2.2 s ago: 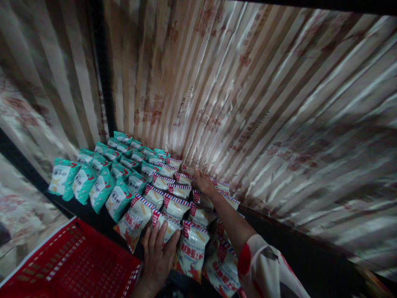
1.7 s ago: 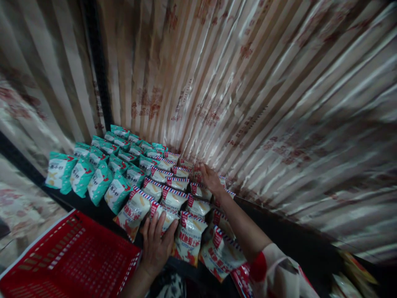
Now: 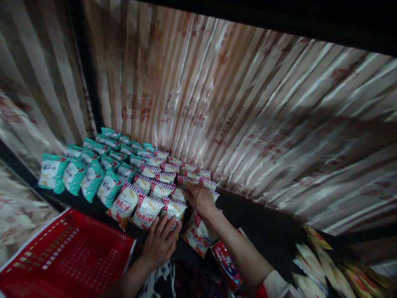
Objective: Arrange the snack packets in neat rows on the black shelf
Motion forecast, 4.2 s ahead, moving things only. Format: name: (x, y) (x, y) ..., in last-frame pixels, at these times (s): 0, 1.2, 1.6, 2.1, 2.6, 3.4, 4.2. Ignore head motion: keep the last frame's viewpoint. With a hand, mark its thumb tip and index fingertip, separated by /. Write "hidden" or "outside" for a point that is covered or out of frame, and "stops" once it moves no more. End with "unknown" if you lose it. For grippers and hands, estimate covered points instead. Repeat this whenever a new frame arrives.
right hand: (187, 192)/(186, 188) (197, 173)/(195, 172) (196, 173)/(193, 174) (189, 168)/(189, 166) (216, 169)/(213, 170) (225, 186)/(217, 192) (225, 201)/(211, 207)

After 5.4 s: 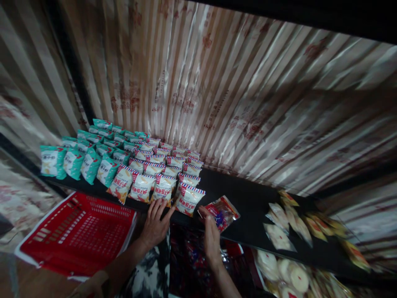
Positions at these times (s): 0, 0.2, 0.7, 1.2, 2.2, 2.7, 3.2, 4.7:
teal snack packet: (107, 171) (107, 171) (107, 171) (107, 171) (109, 167) (112, 165) (114, 163) (116, 163)
left hand: (168, 218)/(174, 208) (163, 215)/(170, 204) (154, 215)/(162, 202) (128, 206)/(135, 192) (99, 179)/(108, 170) (106, 180)/(113, 171) (108, 178)/(115, 169) (113, 178)/(116, 167)
right hand: (207, 216)/(200, 208) (196, 217)/(191, 208) (198, 229)/(195, 218) (156, 227)/(156, 215) (100, 146)/(104, 156) (126, 137)/(131, 146) (127, 137)/(132, 145) (115, 130)/(120, 140)

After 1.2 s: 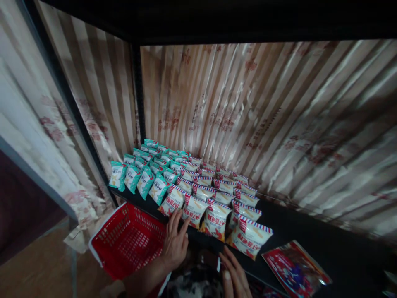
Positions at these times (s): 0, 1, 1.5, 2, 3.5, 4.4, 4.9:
teal snack packet: (159, 190) (160, 186) (162, 184) stops
left hand: (182, 234)/(190, 219) (153, 198)/(161, 191) (159, 201)/(165, 192) (161, 198)/(166, 190) (164, 199)/(168, 188) (164, 198)/(168, 188) (162, 201)/(167, 190)
right hand: (222, 273)/(217, 254) (161, 168)/(159, 177) (178, 159)/(179, 168) (177, 159)/(178, 166) (164, 151)/(166, 160) (174, 150)/(176, 155) (171, 156)/(173, 169)

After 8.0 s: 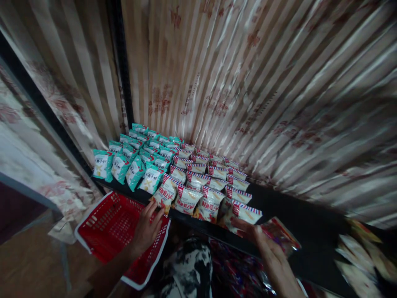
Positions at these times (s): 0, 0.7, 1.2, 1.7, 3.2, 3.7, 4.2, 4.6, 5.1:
white snack packet with striped top: (164, 194) (164, 194) (164, 194) (164, 194) (168, 188) (170, 186) stops
left hand: (157, 218)/(162, 207) (163, 220)/(165, 208) (163, 217)/(165, 205) (160, 208)/(155, 196) (154, 186)/(146, 175) (150, 185)/(143, 175) (150, 186)/(142, 176) (154, 194)/(150, 183) (168, 198)/(174, 189)
right hand: (253, 226)/(234, 224) (231, 251)/(213, 250) (206, 253)/(192, 254) (181, 236)/(178, 224) (170, 203)/(173, 194) (171, 199)/(175, 191) (169, 199)/(179, 187) (169, 199)/(178, 188) (172, 202)/(178, 188)

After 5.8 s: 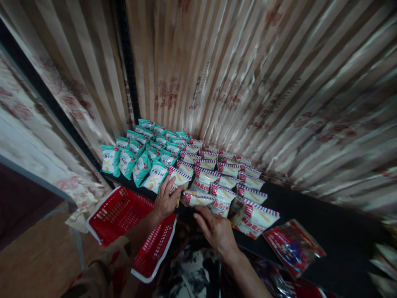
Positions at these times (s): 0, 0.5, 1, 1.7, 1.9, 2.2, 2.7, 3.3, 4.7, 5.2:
white snack packet with striped top: (198, 199) (193, 194) (196, 194) stops
teal snack packet: (156, 177) (156, 177) (156, 177) (146, 175) (141, 177) (136, 167) stops
teal snack packet: (110, 160) (110, 160) (110, 160) (110, 160) (110, 160) (110, 160) (110, 155) (109, 154) (116, 153) (115, 152)
left hand: (176, 194)/(183, 187) (177, 195)/(183, 188) (177, 198)/(181, 188) (126, 188)/(128, 179) (131, 189)/(135, 180) (126, 177)/(126, 168) (126, 165)/(118, 154) (120, 165)/(114, 154) (113, 164)/(108, 152) (112, 165)/(109, 152)
right hand: (197, 214)/(195, 207) (195, 198)/(202, 184) (189, 209)/(193, 195) (151, 183)/(146, 172) (146, 172)/(144, 163) (145, 166)/(143, 160) (145, 162)/(140, 159) (142, 163)/(140, 155) (133, 155)/(131, 151) (132, 155)/(129, 153)

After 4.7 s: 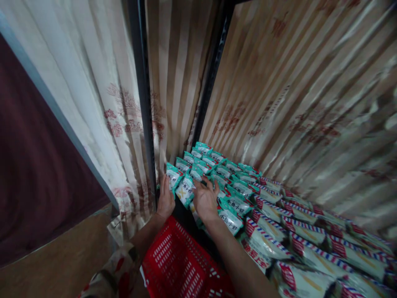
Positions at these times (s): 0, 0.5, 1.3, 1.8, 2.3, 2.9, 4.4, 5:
teal snack packet: (228, 220) (228, 220) (228, 220) (228, 220) (228, 220) (227, 228) (237, 223) (246, 235)
left hand: (169, 191)/(168, 177) (168, 191)/(168, 177) (185, 198)/(185, 185) (185, 198)/(184, 184) (202, 216)/(198, 195) (200, 214)/(199, 196) (204, 221)/(204, 203) (209, 227)/(214, 213)
right hand: (196, 189)/(192, 183) (195, 189)/(190, 184) (199, 194)/(202, 181) (204, 200)/(201, 189) (203, 199)/(200, 191) (218, 234)/(215, 221) (217, 228)/(215, 209) (231, 248)/(228, 224)

